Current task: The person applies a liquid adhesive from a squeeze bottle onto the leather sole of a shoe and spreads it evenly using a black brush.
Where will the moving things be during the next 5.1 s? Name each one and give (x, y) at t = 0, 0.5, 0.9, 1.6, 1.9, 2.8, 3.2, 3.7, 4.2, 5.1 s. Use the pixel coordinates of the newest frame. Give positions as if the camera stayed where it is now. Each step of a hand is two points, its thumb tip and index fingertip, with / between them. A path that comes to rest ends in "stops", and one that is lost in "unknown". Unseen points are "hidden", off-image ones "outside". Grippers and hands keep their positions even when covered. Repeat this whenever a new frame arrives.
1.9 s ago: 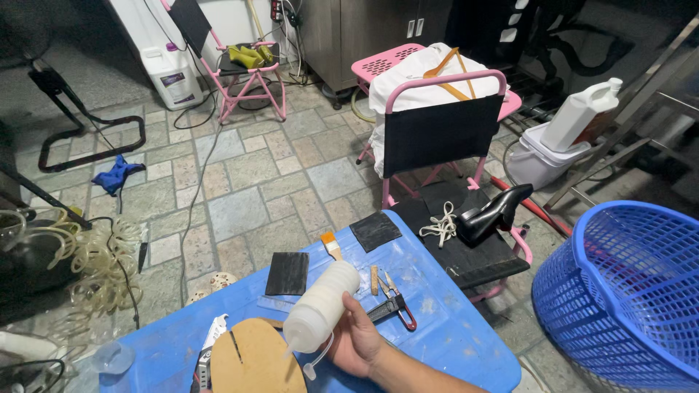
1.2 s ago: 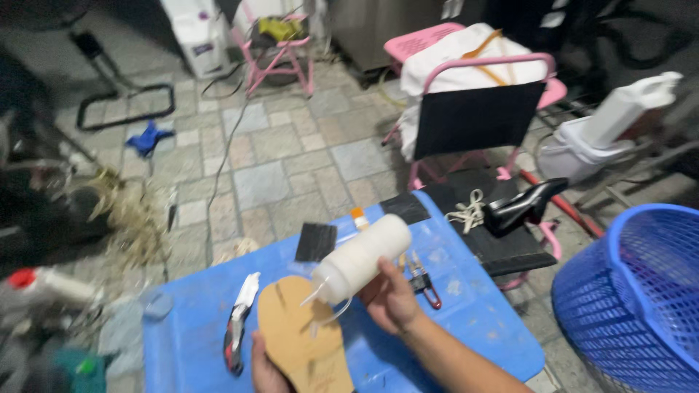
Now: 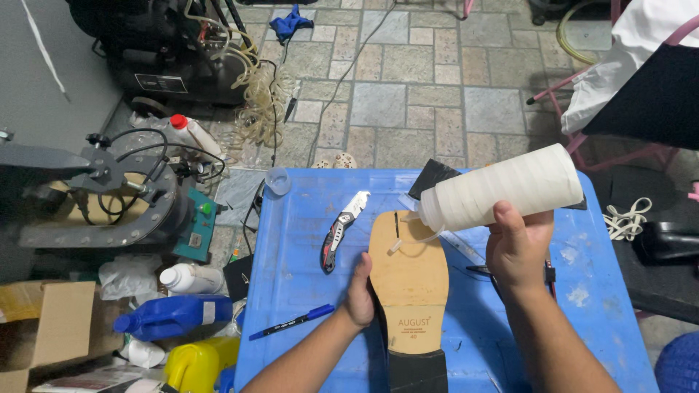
shoe with tan leather sole and black heel: (412, 306) (409, 306) (409, 307) (405, 305) (407, 304) (403, 302) (406, 305) (407, 305) (405, 303) (394, 299)
white plastic squeeze bottle: (501, 189) (498, 193) (504, 198) (524, 212) (534, 223) (533, 257) (527, 227) (511, 207) (471, 216) (640, 231)
left hand: (362, 254)/(406, 247) (360, 255)/(404, 248) (360, 255)/(402, 247) (357, 253)/(402, 245) (358, 250)/(402, 243) (353, 249)/(398, 244) (357, 252)/(398, 245) (359, 250)/(400, 244) (360, 247)/(403, 242) (352, 246)/(393, 229)
right hand: (503, 205)/(516, 175) (498, 208)/(513, 179) (506, 213)/(522, 186) (527, 229)/(547, 194) (535, 240)/(548, 213) (532, 271)/(538, 239) (527, 243)/(539, 216) (529, 213)/(512, 191) (512, 212)/(467, 202) (653, 240)/(605, 214)

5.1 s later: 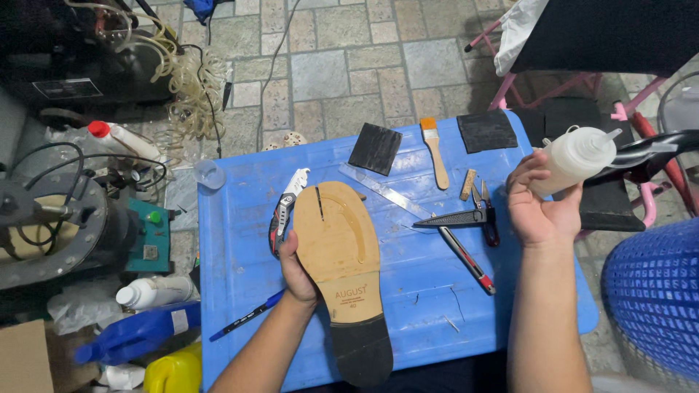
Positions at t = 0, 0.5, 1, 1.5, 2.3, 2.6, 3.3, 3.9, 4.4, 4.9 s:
shoe with tan leather sole and black heel: (344, 276) (317, 268) (362, 294) (362, 290) (366, 294) stops
black brush: (458, 219) (458, 219) (442, 216) (377, 158) (378, 149) (381, 147) (396, 158) (409, 164) (410, 174) (422, 175)
left hand: (290, 233)/(335, 206) (253, 225)/(300, 195) (307, 241)/(353, 229) (321, 240)/(364, 222) (328, 246)/(368, 230) stops
right hand: (584, 167)/(539, 150) (498, 215)/(485, 208) (473, 226)/(461, 206) (386, 174)/(388, 163) (381, 171)/(387, 162) (382, 168)/(389, 161) (390, 171)/(399, 167) (402, 176)/(409, 171) (407, 182)/(414, 178) (414, 180)/(420, 175)

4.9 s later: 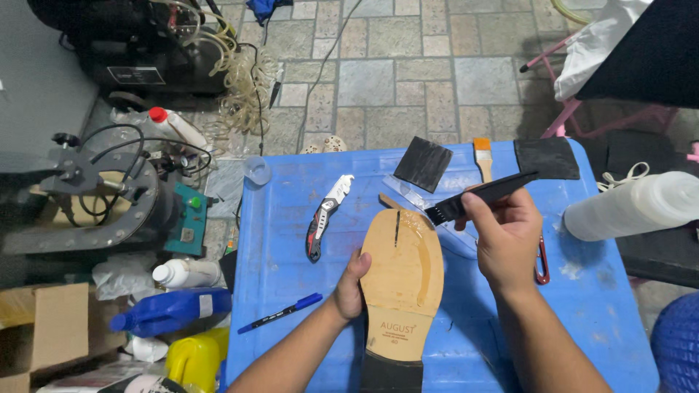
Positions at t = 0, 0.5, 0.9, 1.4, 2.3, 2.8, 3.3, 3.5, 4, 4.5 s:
shoe with tan leather sole and black heel: (400, 307) (398, 305) (396, 304) (398, 301) (396, 299) (395, 295) stops
black brush: (481, 196) (476, 205) (494, 204) (472, 194) (488, 226) (486, 223) (486, 221) (494, 221) (489, 251) (493, 257)
left hand: (365, 251)/(403, 242) (362, 250)/(400, 240) (362, 249)/(399, 242) (363, 246)/(399, 237) (357, 244)/(393, 235) stops
right hand: (464, 198)/(471, 194) (458, 211)/(462, 204) (465, 207)/(469, 201) (453, 200)/(457, 195) (464, 224)/(464, 221) (463, 221)/(463, 219) (460, 218)/(460, 215) (465, 221)/(467, 218) (464, 253)/(469, 254) (464, 256)/(469, 255)

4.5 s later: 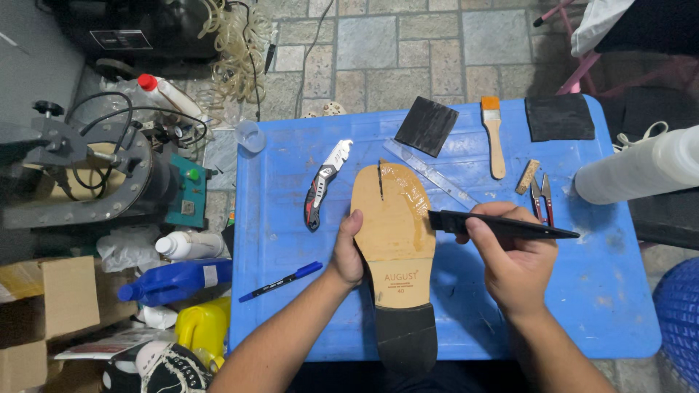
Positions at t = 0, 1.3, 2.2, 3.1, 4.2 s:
shoe with tan leather sole and black heel: (398, 263) (386, 245) stops
black brush: (501, 227) (470, 230) (479, 224) (490, 222) (499, 208)
left hand: (355, 211)/(393, 203) (333, 211)/(372, 195) (333, 212)/(370, 194) (334, 212)/(370, 195) (334, 216)/(374, 198)
right hand: (471, 226)/(476, 224) (445, 227)/(451, 228) (451, 227)/(461, 230) (453, 228)/(467, 232) (471, 211)/(493, 197)

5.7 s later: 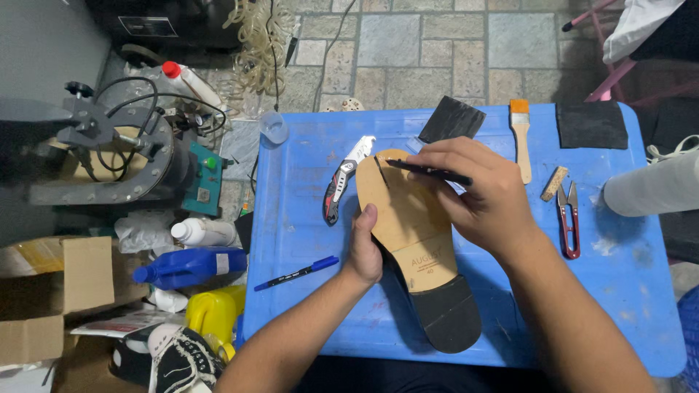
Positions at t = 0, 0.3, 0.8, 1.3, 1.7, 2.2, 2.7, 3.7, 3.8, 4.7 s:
shoe with tan leather sole and black heel: (416, 245) (413, 241) (414, 241) (410, 242) (410, 246) (419, 247) (416, 239) (440, 231) (448, 229) (397, 196)
black brush: (429, 171) (447, 194) (461, 236) (525, 233) (497, 252) (483, 253) (507, 250) (487, 270) (493, 268) (535, 247)
left hand: (369, 206)/(397, 195) (364, 204)/(394, 190) (364, 203)/(393, 190) (360, 199)/(396, 189) (352, 181)/(415, 175) (368, 182)/(420, 173) (382, 162)/(434, 160) (389, 173)/(417, 182) (373, 193)/(412, 189) (305, 240)/(316, 185)
right hand: (417, 186)/(412, 165) (433, 207)/(427, 183) (439, 228)/(450, 216) (494, 230)/(505, 213) (497, 249)/(484, 256) (456, 267)/(463, 271) (500, 244)/(489, 240) (470, 250)/(467, 245) (475, 246)/(469, 238) (628, 213)/(548, 235)

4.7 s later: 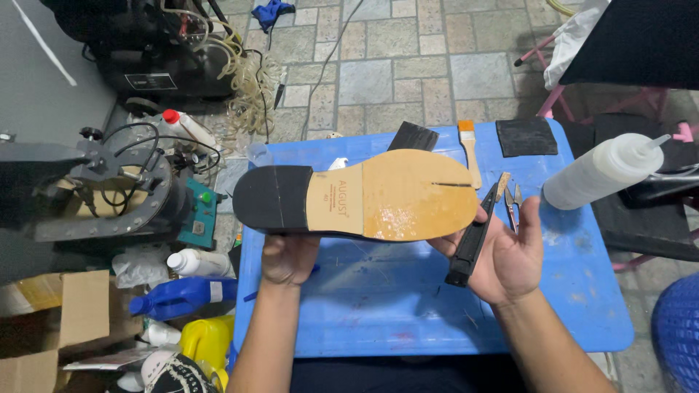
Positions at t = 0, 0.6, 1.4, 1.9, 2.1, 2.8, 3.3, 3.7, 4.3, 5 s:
shoe with tan leather sole and black heel: (356, 199) (369, 204) (367, 224) (373, 217) (370, 211) stops
white plastic squeeze bottle: (600, 172) (600, 172) (601, 172) (554, 152) (495, 144) (440, 156) (458, 147) (479, 140) (490, 157) (544, 164)
black brush: (474, 234) (470, 265) (543, 199) (532, 202) (492, 193) (461, 183) (478, 178) (501, 170) (510, 185) (514, 213)
left hand: (279, 243)/(289, 196) (295, 187)/(345, 162) (311, 186)/(354, 175) (317, 186)/(334, 173) (315, 185)/(328, 172) (316, 184)/(332, 172) (311, 184)/(331, 172) (310, 183)/(331, 172) (301, 182)/(338, 173) (302, 177)/(354, 172)
right hand: (541, 198)/(481, 221) (500, 236)/(479, 248) (626, 192)/(571, 154) (583, 155)/(538, 149) (495, 159)/(478, 154) (418, 178)/(441, 144) (433, 169)/(461, 133) (455, 158)/(484, 130) (480, 168)/(472, 166) (574, 166)/(518, 153)

